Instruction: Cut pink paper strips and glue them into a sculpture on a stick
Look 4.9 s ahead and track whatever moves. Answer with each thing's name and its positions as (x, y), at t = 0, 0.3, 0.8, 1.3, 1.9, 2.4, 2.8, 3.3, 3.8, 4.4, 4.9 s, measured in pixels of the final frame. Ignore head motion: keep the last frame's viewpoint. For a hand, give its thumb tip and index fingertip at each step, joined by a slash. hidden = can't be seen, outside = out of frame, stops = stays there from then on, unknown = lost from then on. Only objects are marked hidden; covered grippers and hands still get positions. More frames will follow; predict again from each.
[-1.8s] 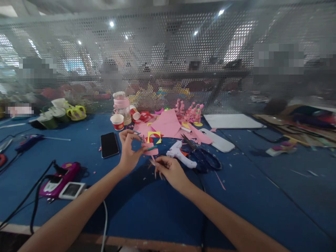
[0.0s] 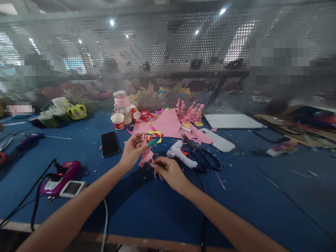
left hand: (151, 145)/(145, 135) (151, 144)/(146, 135) (152, 145)/(152, 137) (145, 147)/(148, 139) (148, 145)/(145, 141) (149, 143)/(145, 137) (150, 144)/(144, 134) (150, 144)/(144, 134) (153, 146)/(151, 136) (152, 151)/(152, 135) (153, 144)/(148, 150)

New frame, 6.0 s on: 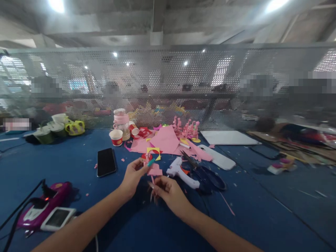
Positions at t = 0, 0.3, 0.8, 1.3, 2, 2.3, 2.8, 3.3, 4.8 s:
pink paper strip sculpture on a stick: (153, 168) (153, 167) (154, 165) (161, 159) (164, 156) (164, 161) (156, 163) (156, 163) (153, 163)
left hand: (152, 164)/(148, 167) (153, 165)/(150, 162) (160, 175)/(157, 163) (157, 170)/(153, 163) (142, 153)/(156, 154) (159, 172)/(157, 158) (161, 173)/(158, 162) (160, 173)/(157, 163) (160, 172)/(156, 158)
right hand: (149, 184)/(153, 189) (151, 184)/(153, 187) (154, 182)/(154, 184) (162, 173)/(161, 176) (164, 170)/(164, 174) (162, 173)/(161, 175) (157, 181)/(157, 181) (158, 181)/(158, 181) (157, 184)/(155, 183)

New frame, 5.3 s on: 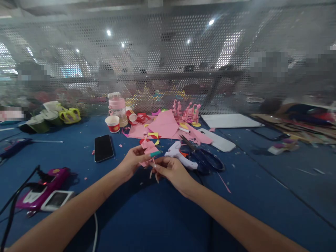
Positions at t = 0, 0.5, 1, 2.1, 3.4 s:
left hand: (154, 155)/(154, 148) (152, 154)/(151, 145) (153, 150)/(152, 143) (151, 147)/(149, 140) (151, 150)/(142, 141)

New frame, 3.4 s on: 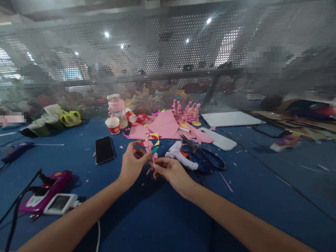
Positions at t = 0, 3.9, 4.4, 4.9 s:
pink paper strip sculpture on a stick: (150, 148) (154, 150) (161, 154) (161, 155)
left hand: (152, 151)/(142, 142) (155, 155)/(147, 147) (162, 165)/(154, 151) (162, 161)/(153, 152)
right hand: (152, 166)/(151, 164) (168, 138)/(169, 127) (167, 142)/(164, 140) (170, 141)/(166, 139)

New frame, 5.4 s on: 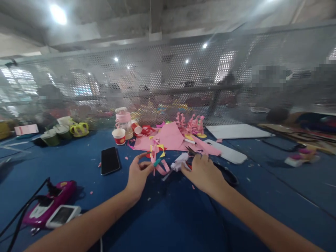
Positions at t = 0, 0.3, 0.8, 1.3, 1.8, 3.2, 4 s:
white hot glue gun: (180, 162) (179, 163) (183, 162) (187, 145) (182, 157) (187, 155) (188, 151)
left hand: (157, 162)/(148, 154) (158, 161)/(152, 153) (157, 162)/(153, 154) stops
right hand: (184, 163)/(195, 161) (187, 172)/(195, 164) (191, 172)/(193, 166) (184, 153)/(181, 150) (175, 165)/(173, 169) (184, 163)/(180, 173) (186, 159)/(180, 168)

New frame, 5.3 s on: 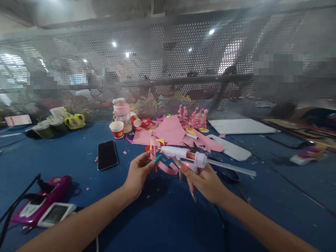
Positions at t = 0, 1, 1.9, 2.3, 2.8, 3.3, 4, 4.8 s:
left hand: (160, 159)/(158, 151) (159, 159)/(156, 150) (157, 157)/(153, 150) (156, 156)/(151, 150) (161, 161)/(156, 154) stops
right hand: (177, 165)/(175, 171) (176, 166)/(169, 161) unknown

